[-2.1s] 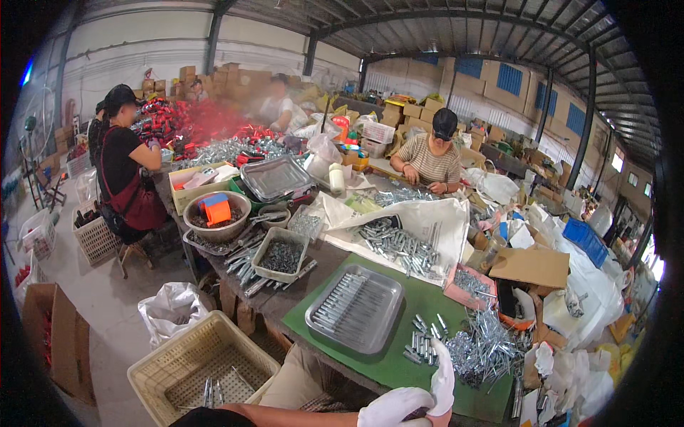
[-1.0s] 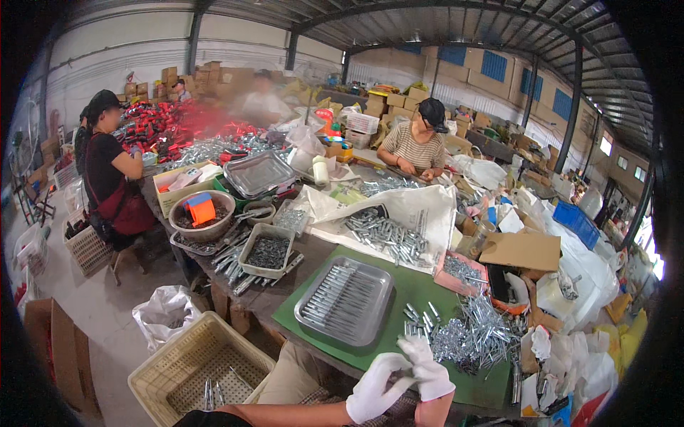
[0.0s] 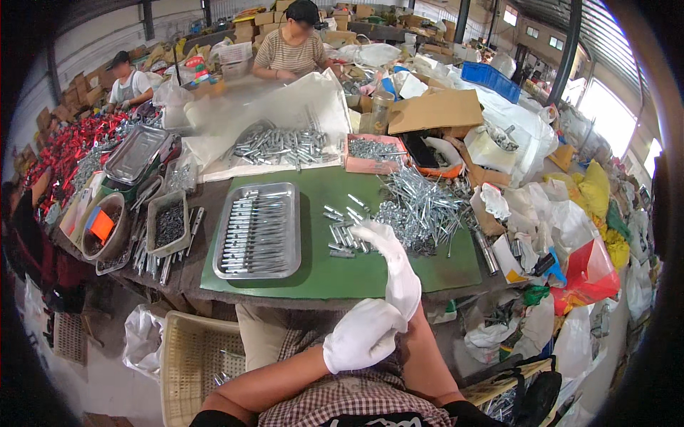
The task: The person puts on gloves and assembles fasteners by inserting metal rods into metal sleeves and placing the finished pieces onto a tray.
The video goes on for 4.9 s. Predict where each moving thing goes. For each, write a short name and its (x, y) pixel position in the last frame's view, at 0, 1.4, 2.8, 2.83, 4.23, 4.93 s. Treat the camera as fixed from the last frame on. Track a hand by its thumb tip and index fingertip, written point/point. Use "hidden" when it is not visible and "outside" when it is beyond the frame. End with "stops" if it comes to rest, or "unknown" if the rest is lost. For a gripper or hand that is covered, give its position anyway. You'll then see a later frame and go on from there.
left hand: (389, 335)/(399, 329) (334, 268)/(334, 261) (369, 301)/(375, 288) (360, 287)/(366, 272) (375, 285)/(380, 275) (376, 293)/(383, 281)
right hand: (374, 264)/(363, 230) (350, 284)/(343, 263) (425, 208)/(422, 202) (422, 202)/(422, 196) (424, 286)/(422, 282) (420, 283)/(420, 280)

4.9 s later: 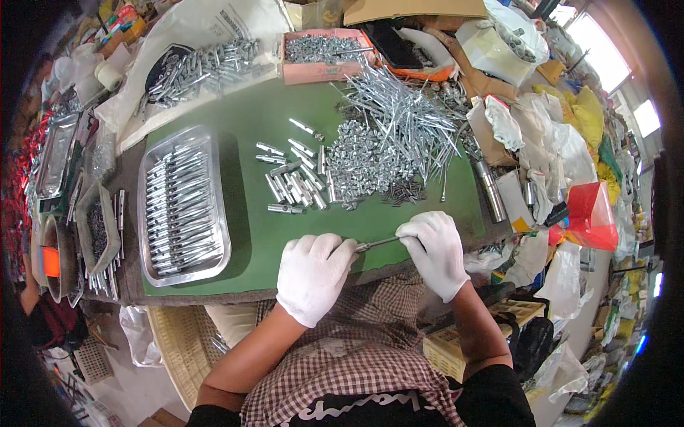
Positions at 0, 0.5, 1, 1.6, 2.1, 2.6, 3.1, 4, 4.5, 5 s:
thick steel cylinder tool: (491, 191) (491, 191) (491, 191) (491, 191) (491, 191) (491, 191) (491, 191) (388, 257) (475, 214) (499, 207)
thin metal rod: (383, 241) (383, 240) (380, 240) (386, 239) (383, 238) (378, 241) (385, 238) (397, 234) (390, 235) hidden
left hand: (346, 260)/(352, 246) (348, 258)/(352, 246) (348, 257)/(353, 244) (351, 256)/(354, 244) (351, 256)/(354, 242) (352, 256)/(355, 243) (348, 257)/(353, 243) (347, 255)/(351, 242) (356, 255)/(359, 239) (308, 242)/(307, 233)
right hand: (405, 238)/(403, 236) (400, 210)/(401, 207) (391, 205)/(394, 204) (404, 181)/(402, 179) (401, 208)/(401, 204) (386, 235)/(376, 228) (368, 249)/(369, 243) (391, 278)/(393, 238) (465, 224)/(486, 196) (448, 195)/(459, 188)

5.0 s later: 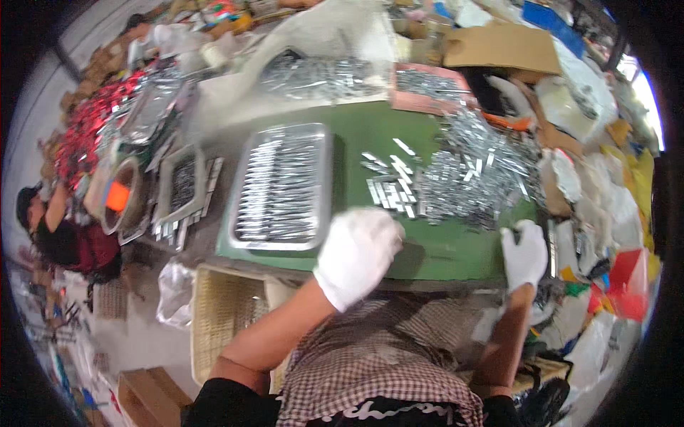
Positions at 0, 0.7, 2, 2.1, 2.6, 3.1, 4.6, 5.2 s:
silver metal sleeve: (376, 211) (376, 211) hidden hidden (439, 263) (439, 262) (432, 261) hidden
left hand: (389, 243)/(390, 235) (264, 144)/(272, 141) (417, 263)/(436, 249) (428, 268)/(444, 255) (424, 270)/(429, 263) stops
right hand: (508, 232)/(518, 228) (514, 228)/(520, 232) (467, 267)/(462, 259) (465, 267)/(461, 261) (462, 269)/(459, 265) (466, 243)/(464, 236) (441, 266)/(440, 259) (438, 264)/(439, 258)

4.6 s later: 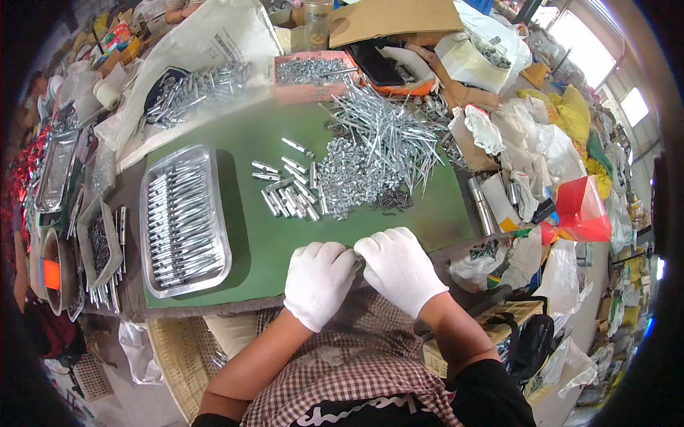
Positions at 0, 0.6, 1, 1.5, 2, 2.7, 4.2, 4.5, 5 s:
left hand: (350, 267)/(351, 259) (351, 265)/(350, 260) (355, 267)/(350, 260) (363, 263)/(359, 255) (364, 261)/(360, 254) (361, 258)/(359, 252) (207, 189)/(207, 184) (176, 170)/(174, 165) (175, 168)/(181, 163)
right hand: (367, 259)/(364, 253) (364, 257)/(363, 251) (371, 255)/(363, 249) (381, 250)/(373, 245) (379, 252)/(373, 238) (380, 257)/(373, 244) (417, 224)/(418, 214) (413, 224)/(411, 213) (420, 227)/(416, 215)

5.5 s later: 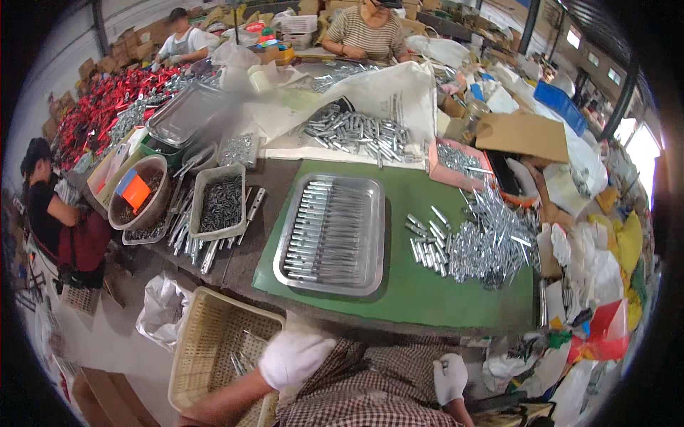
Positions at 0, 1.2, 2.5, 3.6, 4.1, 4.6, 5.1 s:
silver metal sleeve: (439, 215) (439, 215) hidden (457, 314) stops
left hand: (328, 358)/(334, 342) (320, 182)/(313, 167) (444, 261)/(442, 256) (450, 317)/(454, 312) stops
right hand: (439, 363)/(443, 361) (458, 363)/(459, 363) (503, 287)/(506, 282) (488, 319)/(487, 315) (490, 300)/(491, 297) (479, 312)/(480, 305) (463, 318)/(466, 315)

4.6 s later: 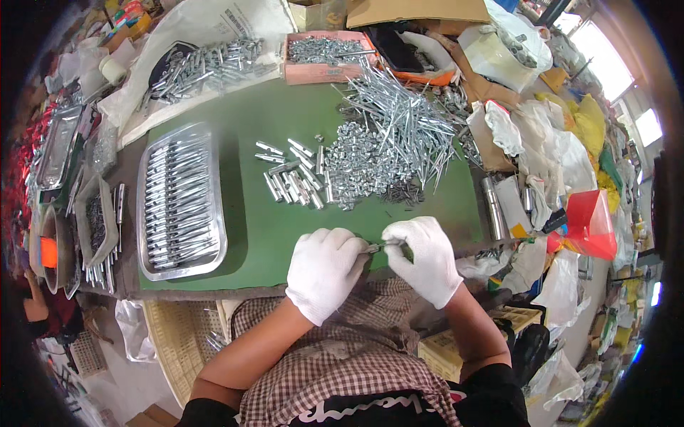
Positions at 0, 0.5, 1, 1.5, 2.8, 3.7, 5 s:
thick steel cylinder tool: (494, 208) (494, 208) (494, 208) (392, 258) (488, 211) stops
thin metal rod: (390, 243) (394, 241) (397, 238) (407, 238) hidden hidden hidden
left hand: (359, 257)/(362, 250) (355, 258)/(357, 248) (355, 257)/(357, 250) (359, 257)/(360, 250) (159, 267)/(152, 256) (277, 210)/(284, 193) (344, 259)/(349, 248)
right hand: (395, 243)/(390, 236) (372, 257)/(374, 253) (449, 220)/(451, 206) (396, 286)/(397, 245) (465, 165)/(468, 160) (401, 246)/(397, 239) (396, 253)/(394, 249)

